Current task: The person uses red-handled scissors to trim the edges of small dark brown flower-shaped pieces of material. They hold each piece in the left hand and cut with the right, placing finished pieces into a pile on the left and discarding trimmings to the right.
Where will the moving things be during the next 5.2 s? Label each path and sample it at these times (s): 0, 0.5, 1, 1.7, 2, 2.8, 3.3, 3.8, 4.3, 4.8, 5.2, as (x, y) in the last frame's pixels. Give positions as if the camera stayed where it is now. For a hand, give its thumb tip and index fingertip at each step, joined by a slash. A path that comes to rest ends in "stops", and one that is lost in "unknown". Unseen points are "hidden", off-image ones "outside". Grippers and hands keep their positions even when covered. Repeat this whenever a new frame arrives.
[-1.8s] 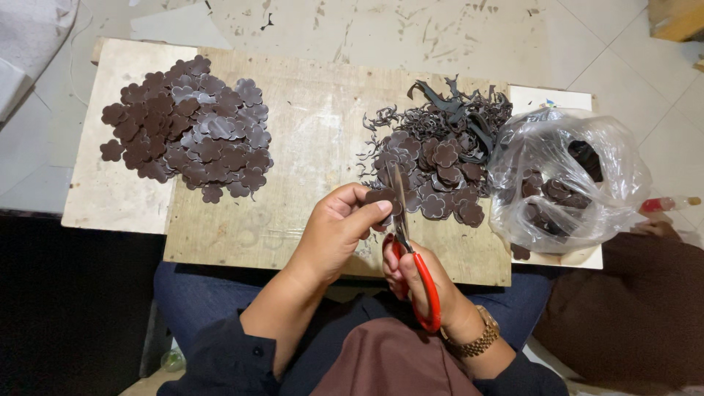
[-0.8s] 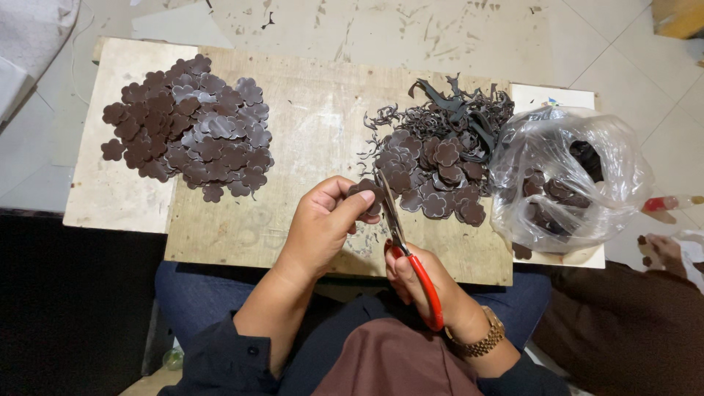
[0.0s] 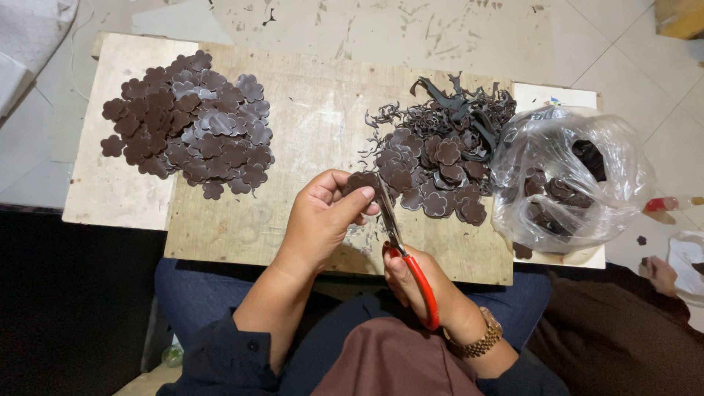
dark brown flower-shaped piece: (362, 187) (372, 195) (372, 193) (367, 189) (366, 192) (374, 199) (373, 199) stops
left hand: (365, 191)/(363, 190) (379, 201)/(370, 198) (380, 198)/(372, 197) (370, 196)/(365, 184) (369, 200)/(363, 187) (381, 206)/(375, 193) (379, 206)/(374, 196) (379, 206)/(374, 196) (378, 206)/(374, 198) (374, 207)/(366, 197) (372, 204)/(365, 198)
right hand: (394, 258)/(390, 276) (402, 256)/(395, 270) (403, 257)/(395, 271) (400, 261)/(392, 274) (406, 260)/(390, 275) (404, 260)/(384, 269) (407, 267)/(380, 270) (408, 272)/(381, 268) (410, 260)/(390, 277) (409, 264)/(395, 281) (404, 264)/(393, 279)

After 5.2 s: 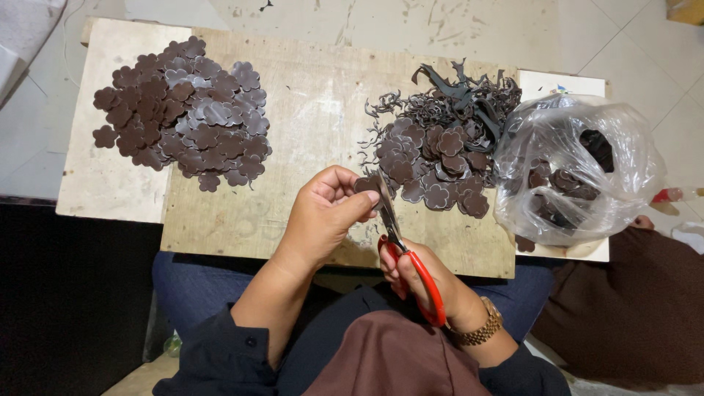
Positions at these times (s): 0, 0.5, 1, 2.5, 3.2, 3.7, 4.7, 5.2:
dark brown flower-shaped piece: (368, 188) (369, 188) (376, 199) (382, 206) (377, 199) (369, 198) (358, 184) (370, 193)
left hand: (372, 195)/(365, 190) (372, 194)/(366, 190) (381, 207)/(377, 201) (387, 208)/(383, 210) (378, 203)/(377, 204) (373, 201)/(370, 202) (361, 190)/(360, 187) (371, 196)/(369, 201)
right hand: (404, 258)/(393, 272) (402, 257)/(391, 272) (408, 264)/(379, 262) (409, 252)/(391, 263) (407, 250)/(396, 265) (402, 253)/(394, 269) (401, 251)/(391, 265) (392, 261)/(375, 261)

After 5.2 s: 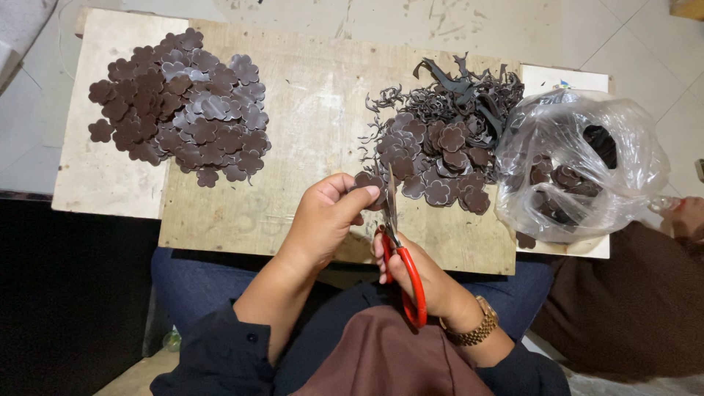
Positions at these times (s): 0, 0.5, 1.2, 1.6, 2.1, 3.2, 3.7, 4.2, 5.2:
dark brown flower-shaped piece: (371, 188) (374, 185) (363, 184) (367, 191) (367, 192) (372, 190) (371, 189) (372, 191) (385, 194)
right hand: (393, 257)/(375, 257) (392, 245)/(377, 256) (393, 264)/(375, 259) (398, 270)/(375, 264) (395, 271)/(375, 261) (398, 256)/(380, 264) (401, 260)/(385, 266) (401, 268)/(377, 262) (419, 246)/(381, 255)

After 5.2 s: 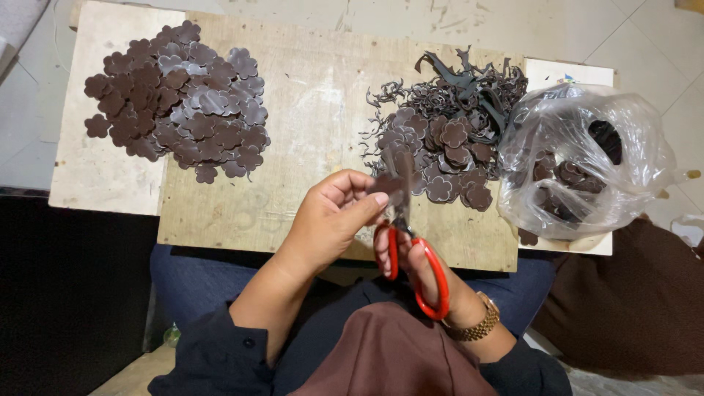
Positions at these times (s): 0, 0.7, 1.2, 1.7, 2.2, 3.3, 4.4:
dark brown flower-shaped piece: (386, 190) (375, 194) (374, 196) (379, 201) (382, 203) (381, 201) (373, 200)
right hand: (420, 243)/(382, 252) (405, 263)/(371, 254) (403, 271)/(372, 259) (410, 264)/(373, 251) (402, 248)/(382, 256) (409, 244)/(390, 260) (403, 251)/(386, 259)

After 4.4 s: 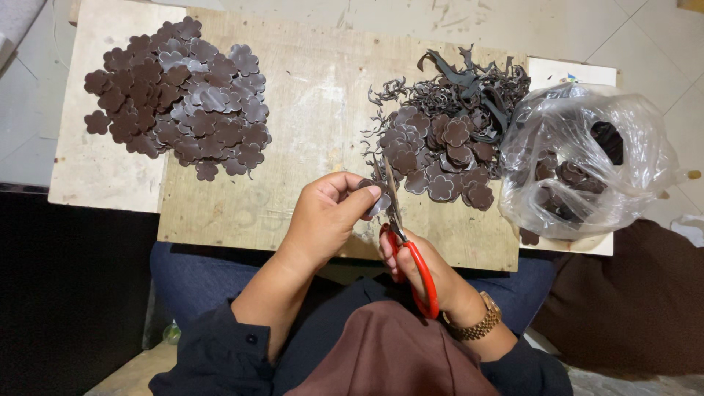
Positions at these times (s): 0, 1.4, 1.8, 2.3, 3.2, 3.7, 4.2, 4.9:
red-handled scissors: (399, 234) (394, 236) (396, 227) (422, 206) (405, 173) (403, 155) (404, 149) (413, 148)
dark brown flower-shaped piece: (374, 198) (355, 183) (352, 178) (350, 185) (367, 170) (367, 153) (368, 148) (370, 148)
left hand: (374, 190)/(376, 194) (364, 189)/(360, 184) (359, 184)/(355, 183) (352, 182)/(355, 183) (370, 169)/(368, 164) (375, 145)/(370, 138) (378, 139)/(374, 130) (383, 133)/(378, 126)
right hand: (404, 250)/(387, 258) (390, 248)/(387, 264) (399, 239)/(392, 260) (414, 214)/(405, 230) (378, 182)/(370, 183) (374, 158)/(372, 167) (371, 153)/(373, 159) (367, 148)/(369, 152)

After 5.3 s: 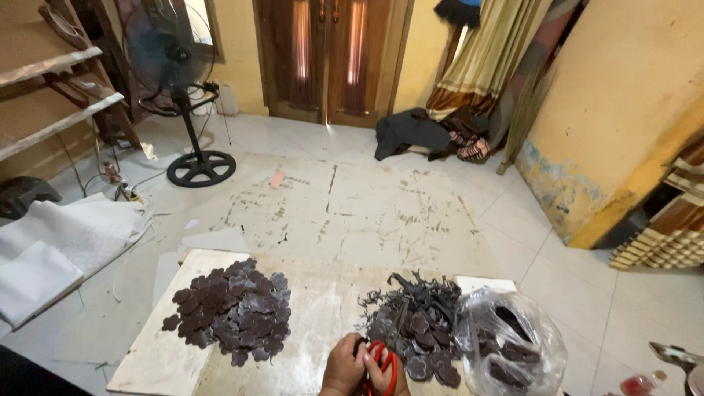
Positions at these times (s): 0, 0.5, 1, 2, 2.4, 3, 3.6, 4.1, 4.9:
red-handled scissors: (389, 344) (388, 345) (388, 348) (390, 347) (397, 348) (394, 363) (392, 369) (395, 369) (395, 377)
dark brown flower-shaped piece: (361, 344) (361, 345) (362, 347) (344, 320) (363, 309) (374, 316) (370, 320) (369, 324) (366, 337)
left hand: (369, 334)/(366, 328) (368, 335)/(364, 332) (366, 340)/(363, 337) (350, 314)/(351, 312) (365, 313)/(368, 307) (361, 318)/(373, 317) (371, 324)/(371, 330) (369, 326)/(370, 332) (372, 344)/(368, 342)
right hand: (357, 343)/(361, 347) (363, 352)/(362, 353) (363, 353)/(363, 357) (367, 352)/(368, 362) (381, 370)/(375, 360) (393, 385)/(372, 360) (404, 392)/(364, 389) (405, 394)/(370, 381) outside/(373, 395)

